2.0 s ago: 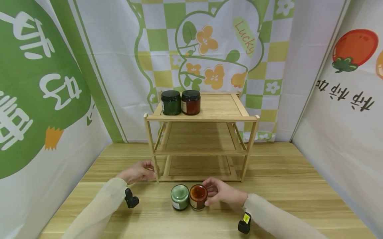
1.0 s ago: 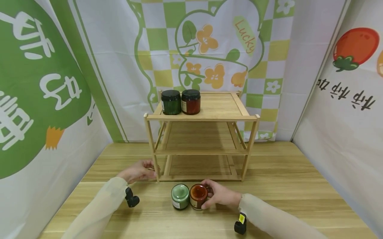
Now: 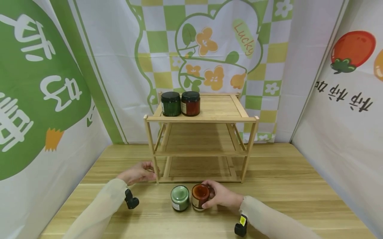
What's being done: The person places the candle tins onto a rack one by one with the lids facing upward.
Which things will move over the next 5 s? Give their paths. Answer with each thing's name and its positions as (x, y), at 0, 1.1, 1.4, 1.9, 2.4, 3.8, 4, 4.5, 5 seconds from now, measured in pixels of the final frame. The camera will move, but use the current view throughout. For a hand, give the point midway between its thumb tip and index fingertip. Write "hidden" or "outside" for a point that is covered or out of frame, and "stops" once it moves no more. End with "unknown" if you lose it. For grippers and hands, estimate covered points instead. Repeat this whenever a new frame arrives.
amber candle jar with silver lid: (200, 197) (204, 192) (206, 187) (208, 181) (211, 173) (215, 146) (216, 142) (216, 134) (216, 126)
right hand: (195, 194) (197, 189) (199, 184) (201, 178) (204, 169) (207, 141) (208, 138) (208, 130) (209, 120)

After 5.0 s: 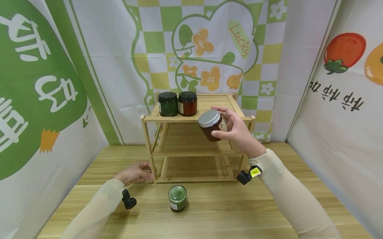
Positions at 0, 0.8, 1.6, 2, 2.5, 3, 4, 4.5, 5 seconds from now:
amber candle jar with silver lid: (213, 125) (213, 113) (213, 104) (213, 100) (209, 99) (207, 99) stops
right hand: (206, 120) (208, 109) (208, 99) (208, 96) (205, 95) (203, 95) stops

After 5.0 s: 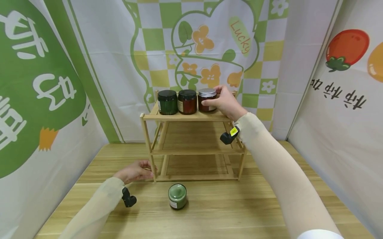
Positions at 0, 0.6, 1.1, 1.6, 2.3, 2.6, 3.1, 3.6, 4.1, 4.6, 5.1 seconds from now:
right hand: (203, 97) (202, 98) (202, 99) (210, 90) (215, 114) (206, 139) (197, 168) (192, 184) (182, 187) (178, 191) (176, 192)

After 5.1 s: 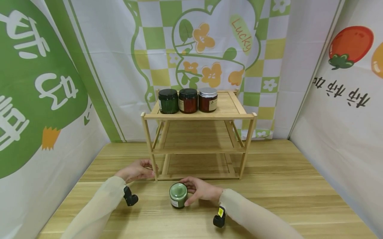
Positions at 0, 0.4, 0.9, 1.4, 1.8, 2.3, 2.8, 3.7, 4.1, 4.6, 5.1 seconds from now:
green candle jar with black lid: (178, 195) (178, 195) (178, 195) (178, 195) (178, 195) (178, 195) (178, 195) (187, 187) (192, 182) (197, 177) (204, 172)
right hand: (177, 191) (176, 191) (176, 192) (175, 192) (175, 193) (175, 194) (175, 193) (183, 184) (187, 180) (191, 175) (196, 170)

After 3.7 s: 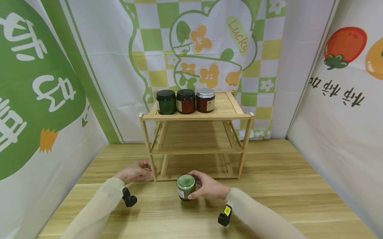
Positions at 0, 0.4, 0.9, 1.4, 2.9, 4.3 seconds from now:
green candle jar with black lid: (186, 187) (191, 183) (196, 178) (202, 172) (215, 159) (227, 134)
right hand: (181, 185) (186, 181) (190, 175) (195, 170) (209, 155) (222, 131)

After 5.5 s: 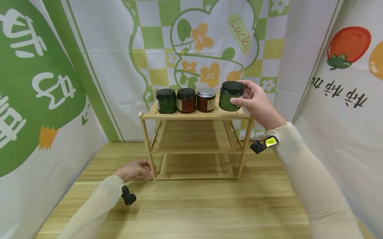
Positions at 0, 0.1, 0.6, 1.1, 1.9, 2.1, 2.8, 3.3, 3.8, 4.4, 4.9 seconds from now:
right hand: (226, 93) (226, 93) (226, 89) (226, 90) (223, 94) (223, 95) (221, 97) (221, 97) (224, 94) (242, 90) (259, 98)

